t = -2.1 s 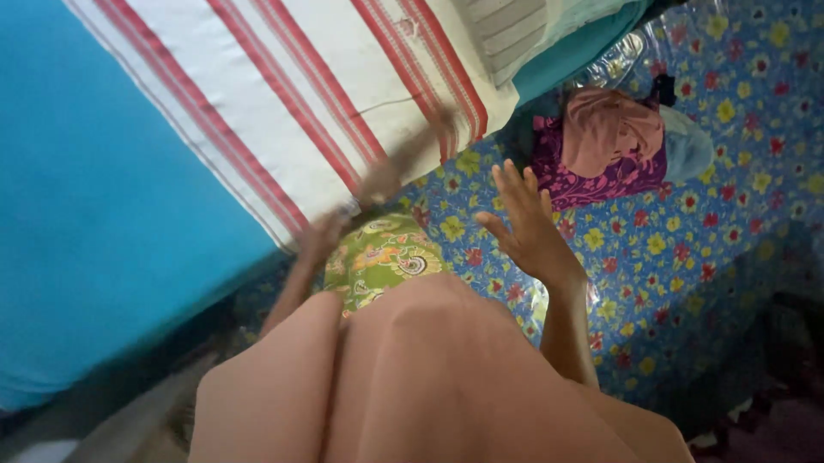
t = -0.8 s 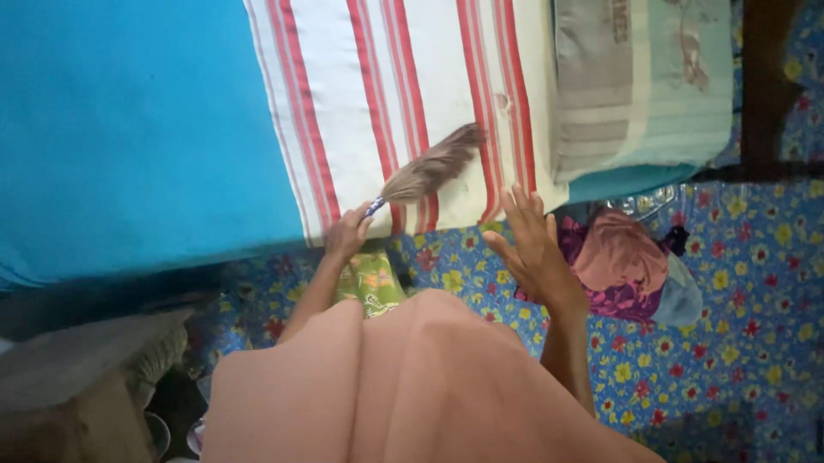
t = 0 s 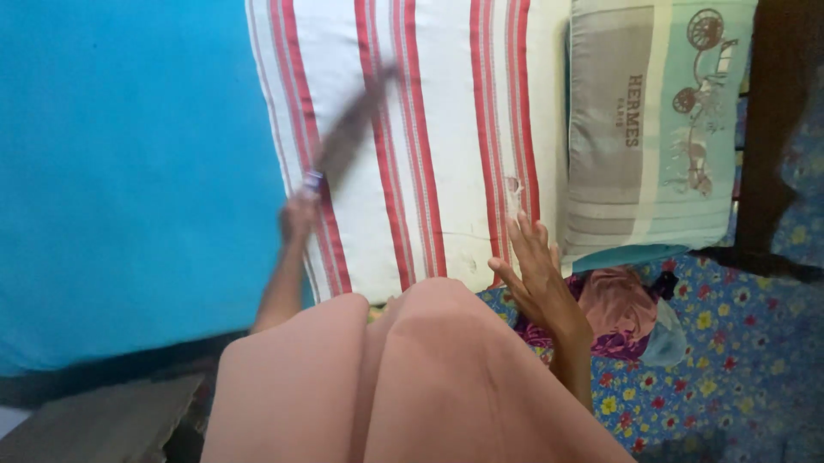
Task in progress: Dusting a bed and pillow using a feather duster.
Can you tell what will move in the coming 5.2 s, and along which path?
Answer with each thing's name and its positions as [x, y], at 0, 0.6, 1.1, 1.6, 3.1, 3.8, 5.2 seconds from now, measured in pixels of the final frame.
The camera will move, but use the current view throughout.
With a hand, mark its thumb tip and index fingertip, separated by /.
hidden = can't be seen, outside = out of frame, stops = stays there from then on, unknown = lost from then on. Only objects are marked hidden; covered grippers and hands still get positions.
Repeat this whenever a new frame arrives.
brown feather duster with blue handle: [341, 144] [487, 174] [446, 93] [288, 113] [398, 239] [399, 177] [366, 163]
left hand: [316, 194]/[307, 192] [435, 173]/[439, 168] [394, 130]/[395, 108] [302, 179]/[286, 172] [363, 286]/[355, 273] [350, 220]/[343, 208] [333, 216]/[327, 203]
right hand: [493, 263]/[513, 219] [478, 217]/[498, 180] [486, 240]/[512, 204] [486, 280]/[507, 235] [461, 320]/[465, 265] [464, 257]/[479, 204] [477, 242]/[498, 194]

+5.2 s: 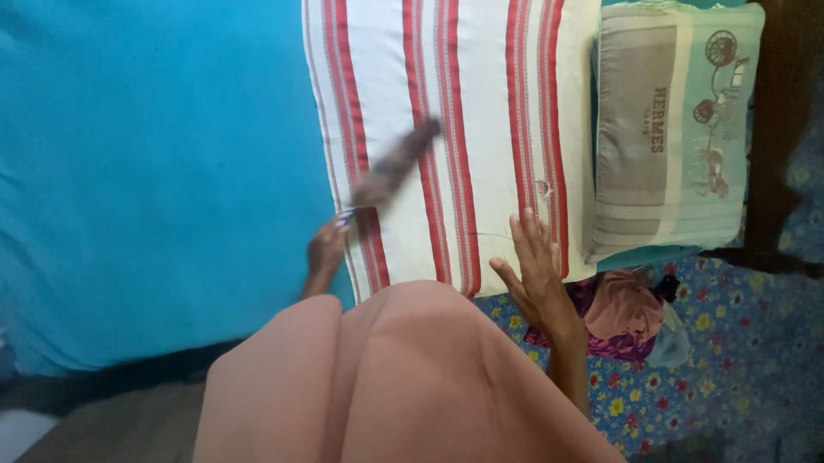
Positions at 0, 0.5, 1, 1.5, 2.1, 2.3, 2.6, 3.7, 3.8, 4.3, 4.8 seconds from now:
brown feather duster with blue handle: [381, 177] [300, 184] [168, 305] [393, 254] [461, 279] [466, 279] [458, 130] [423, 190] [358, 155] [475, 293] [308, 198]
left hand: [346, 227]/[340, 214] [322, 243]/[307, 232] [231, 333]/[213, 336] [359, 299]/[354, 286] [401, 308]/[414, 286] [402, 272]/[414, 259] [423, 182]/[423, 169] [375, 231]/[375, 220] [357, 219]/[349, 201] [424, 319]/[426, 305] [330, 259]/[317, 247]
right hand: [493, 262]/[514, 217] [499, 310]/[517, 263] [513, 353]/[528, 310] [511, 356]/[531, 314] [533, 333]/[562, 296] [540, 321]/[571, 286] [547, 308]/[577, 283] [553, 330]/[579, 299] [553, 336]/[579, 305] [536, 361]/[558, 319] [538, 352]/[560, 311]

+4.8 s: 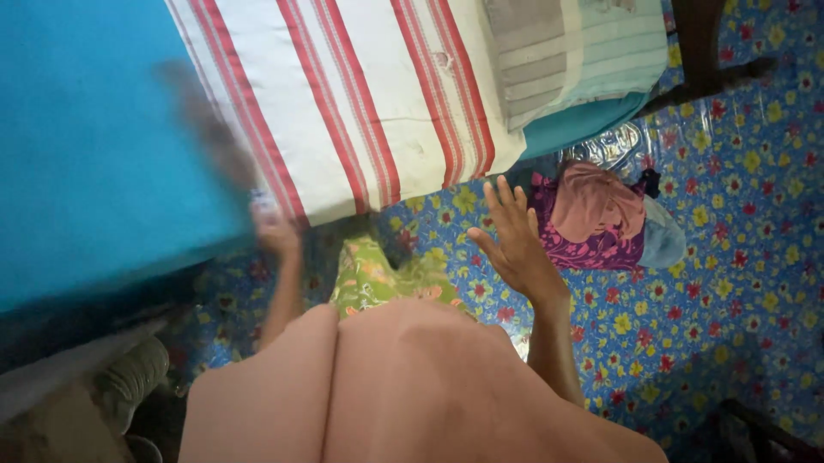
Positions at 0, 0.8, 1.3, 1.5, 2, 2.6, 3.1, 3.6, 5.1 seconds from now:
brown feather duster with blue handle: [224, 148] [425, 102] outside outside outside [388, 68] [188, 170] [214, 229] [125, 132]
left hand: [270, 208]/[252, 200] [371, 142]/[372, 127] outside [363, 39]/[362, 23] [350, 44]/[345, 26] [360, 129]/[356, 125] [261, 197]/[246, 198] [258, 268]/[246, 267] [209, 153]/[193, 155]
right hand: [471, 234]/[489, 187] [463, 145]/[490, 103] [473, 129]/[497, 101] [468, 123]/[492, 92] [472, 135]/[497, 104] [471, 177]/[486, 126] [485, 205]/[497, 154] [465, 219]/[468, 169] [445, 155]/[445, 99]

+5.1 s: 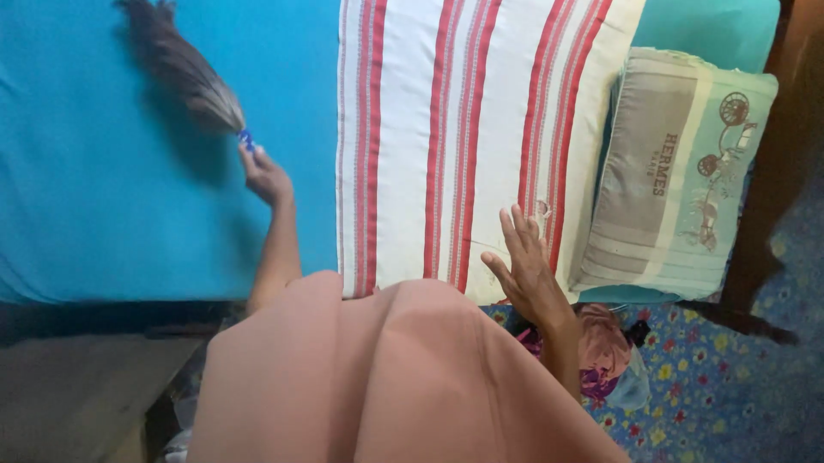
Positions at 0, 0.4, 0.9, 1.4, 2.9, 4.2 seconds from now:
brown feather duster with blue handle: [202, 90] [432, 132] [425, 73] [114, 179] [136, 216] [441, 96]
left hand: [264, 143]/[247, 137] [382, 153]/[381, 147] [389, 124]/[383, 106] [227, 193]/[207, 187] [206, 247]/[190, 243] [391, 125]/[396, 117]
right hand: [485, 257]/[505, 213] [493, 237]/[512, 195] [491, 237]/[513, 198] [481, 260]/[501, 220] [466, 331]/[490, 289] [476, 255]/[507, 238]

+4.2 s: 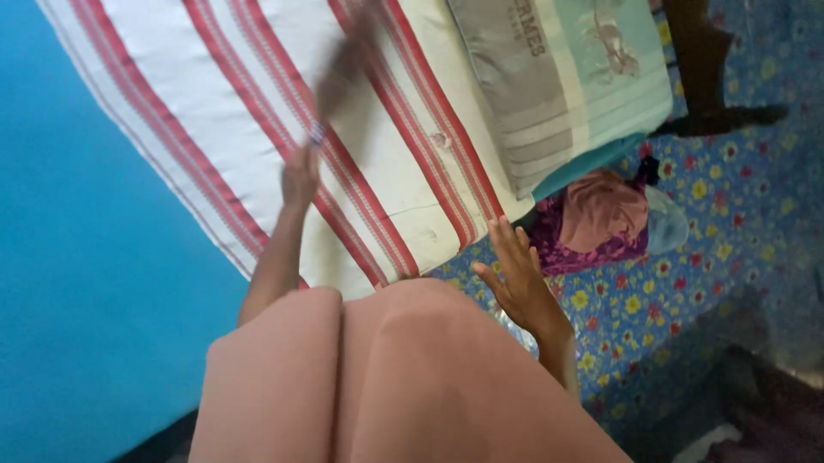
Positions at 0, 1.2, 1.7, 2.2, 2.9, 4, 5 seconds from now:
brown feather duster with blue handle: [339, 84] [449, 267] [443, 283] [415, 190] [298, 148] [314, 69] [487, 263]
left hand: [314, 149]/[312, 137] [394, 297]/[396, 284] [408, 334]/[407, 315] [406, 249]/[399, 242] [329, 209]/[327, 205] [317, 131]/[305, 111] [430, 277]/[440, 263]
right hand: [476, 267]/[495, 222] [525, 347]/[539, 294] [548, 369]/[559, 317] [571, 378]/[587, 327] [518, 328]/[534, 275] [489, 274]/[507, 235] [521, 352]/[536, 300]

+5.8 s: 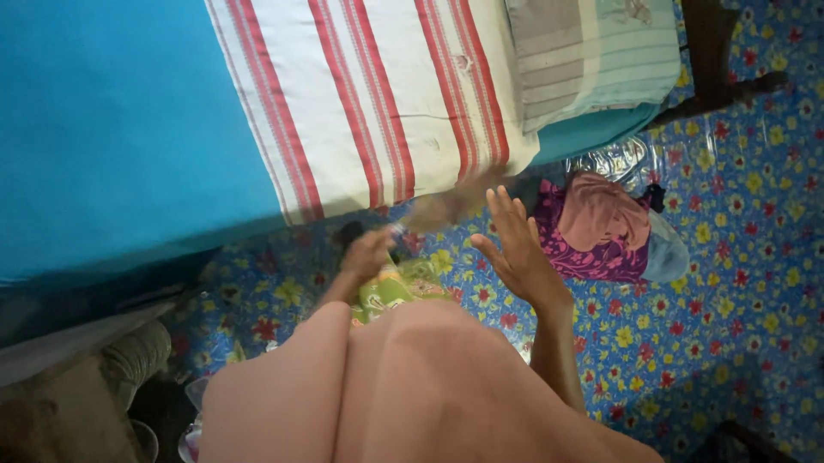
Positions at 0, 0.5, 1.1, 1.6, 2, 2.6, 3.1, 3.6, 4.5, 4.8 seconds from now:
brown feather duster with blue handle: [440, 210] [318, 113] outside outside [397, 81] [352, 128] [171, 287] [231, 216] [190, 27] [339, 19]
left hand: [389, 241]/[391, 229] [325, 176]/[316, 178] [297, 48]/[282, 40] [227, 49]/[208, 42] [335, 133]/[329, 118] [345, 188]/[331, 176] [240, 272]/[228, 279] [268, 259]/[257, 257] [254, 87]/[234, 81] [307, 77]/[295, 58]
right hand: [474, 240]/[492, 193] [478, 225]/[500, 179] [483, 180]/[508, 138] [490, 190]/[510, 150] [483, 185]/[500, 138] [482, 223]/[492, 174] [471, 229]/[472, 179] [459, 223]/[455, 169] [462, 176]/[474, 115] [465, 168]/[476, 111]

